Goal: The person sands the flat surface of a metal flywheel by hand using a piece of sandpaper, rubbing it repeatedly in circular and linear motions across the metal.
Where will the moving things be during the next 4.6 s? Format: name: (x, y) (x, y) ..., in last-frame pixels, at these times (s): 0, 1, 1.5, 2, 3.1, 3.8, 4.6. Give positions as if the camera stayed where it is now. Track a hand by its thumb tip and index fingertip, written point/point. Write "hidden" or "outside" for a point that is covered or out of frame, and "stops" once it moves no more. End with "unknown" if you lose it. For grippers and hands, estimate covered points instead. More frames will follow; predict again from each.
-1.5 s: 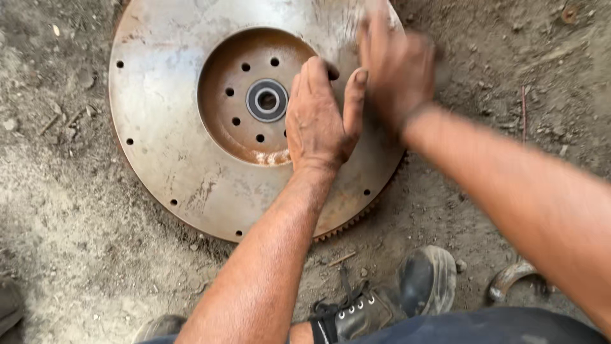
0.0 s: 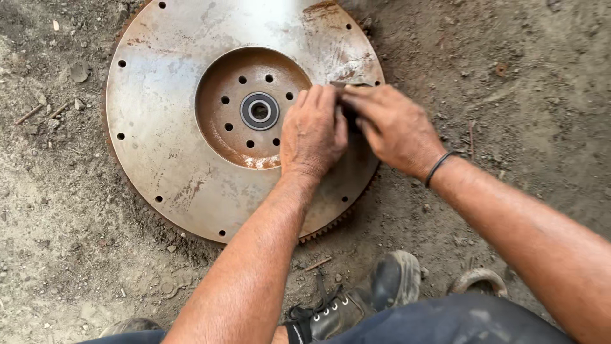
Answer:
brown piece of sandpaper: (351, 103) (368, 127) (369, 149) (383, 143) (377, 156) (375, 159) (375, 116)
left hand: (338, 114)/(332, 99) (295, 142)/(284, 138) (295, 140)/(287, 141) (305, 138)/(294, 138) (334, 149)/(343, 113) stops
right hand: (362, 118)/(349, 95) (348, 159)/(362, 107) (356, 192)/(356, 145) (369, 178)/(365, 138) (360, 199)/(368, 154) (355, 196)/(367, 143) (359, 170)/(366, 122)

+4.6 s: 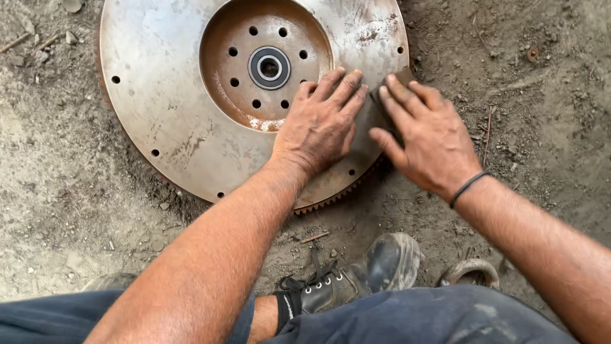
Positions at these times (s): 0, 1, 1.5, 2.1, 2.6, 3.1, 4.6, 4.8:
brown piece of sandpaper: (397, 88) (397, 95) (394, 131) (400, 136) (414, 98) (395, 133) (383, 130) (391, 97)
right hand: (371, 145)/(386, 94) (370, 148)/(389, 98) (369, 175)/(379, 126) (373, 176)/(380, 122) (377, 146)/(400, 94) (365, 179)/(382, 123) (357, 170)/(375, 122) (364, 137)/(375, 98)

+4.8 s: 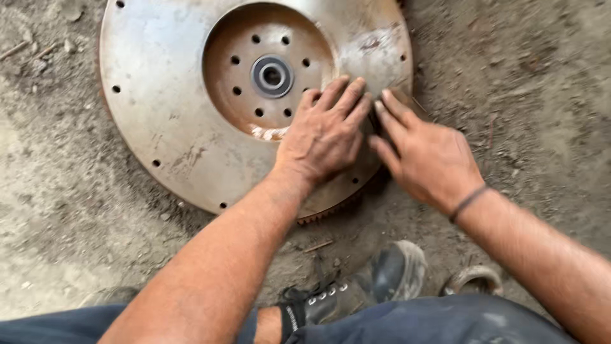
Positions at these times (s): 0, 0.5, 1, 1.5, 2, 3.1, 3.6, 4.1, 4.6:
brown piece of sandpaper: (397, 109) (393, 146) (395, 95) (401, 142) (401, 113) (382, 136) (406, 104) (388, 150) (403, 123)
right hand: (370, 149)/(381, 110) (365, 175)/(370, 120) (379, 142)/(389, 95) (376, 177)/(389, 130) (376, 156)/(393, 114) (363, 169)/(368, 120) (380, 144)/(393, 100) (362, 183)/(381, 132) (373, 156)/(396, 112)

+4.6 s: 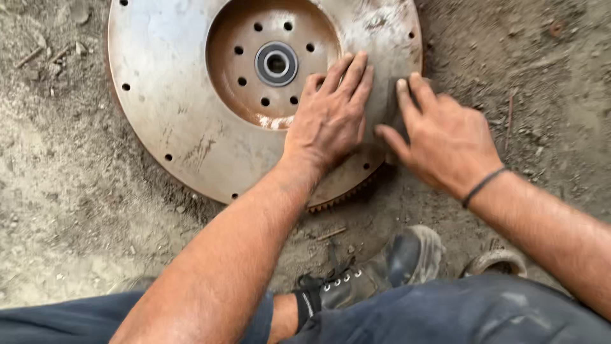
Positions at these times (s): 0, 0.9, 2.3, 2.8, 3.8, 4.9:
brown piece of sandpaper: (411, 102) (401, 126) (405, 64) (376, 85) outside (332, 152)
round metal flywheel: (273, 64) (273, 64) (273, 64) (273, 64) (273, 64) (269, 91)
left hand: (356, 112)/(364, 67) (356, 118)/(365, 72) (376, 106)/(368, 66) (387, 105)/(360, 40) (383, 102)/(349, 38) (242, 159)/(243, 144)
right hand: (381, 139)/(404, 91) (374, 151)/(398, 108) (397, 101)/(405, 55) (379, 123)/(351, 75) (346, 3)/outside (311, 188)/(327, 140)

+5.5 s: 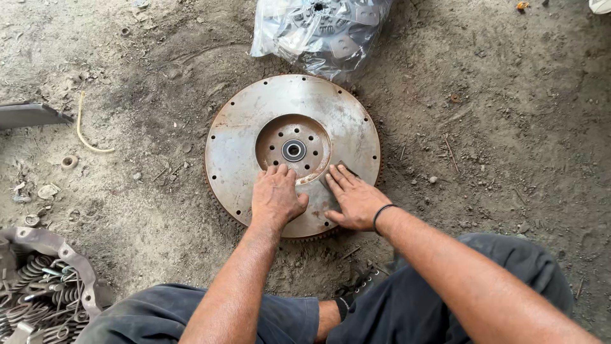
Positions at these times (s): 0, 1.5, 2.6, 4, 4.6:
brown piece of sandpaper: (342, 176) (352, 176) (342, 199) (357, 178) (367, 146)
left hand: (302, 195)/(290, 179) (325, 174)/(320, 162) (347, 233)/(341, 198) (362, 209)/(354, 177) (370, 172)/(365, 145)
right hand: (327, 213)/(330, 173) (367, 159)/(357, 152) (360, 239)/(352, 204) (379, 213)/(365, 181) (381, 178)/(374, 153)

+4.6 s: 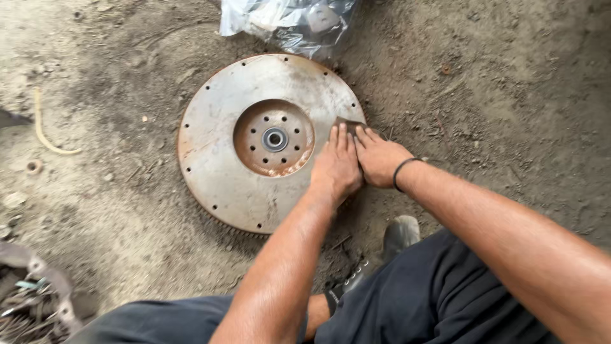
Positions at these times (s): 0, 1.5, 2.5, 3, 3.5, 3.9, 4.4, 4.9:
brown piece of sandpaper: (349, 130) (348, 143) (337, 183) (340, 158) (338, 122) (334, 177) (332, 164) (324, 136)
left hand: (353, 159)/(347, 129) (349, 172)/(346, 141) (336, 217)/(333, 179) (341, 194)/(336, 162) (342, 156)/(337, 125) (338, 218)/(328, 174) (344, 207)/(327, 161) (337, 188)/(321, 129)
right hand: (366, 164)/(357, 137) (359, 182)/(354, 147) (350, 222)/(340, 185) (356, 203)/(348, 165) (355, 159)/(346, 129) (349, 212)/(338, 176) (358, 216)/(338, 170) (336, 202)/(331, 143)

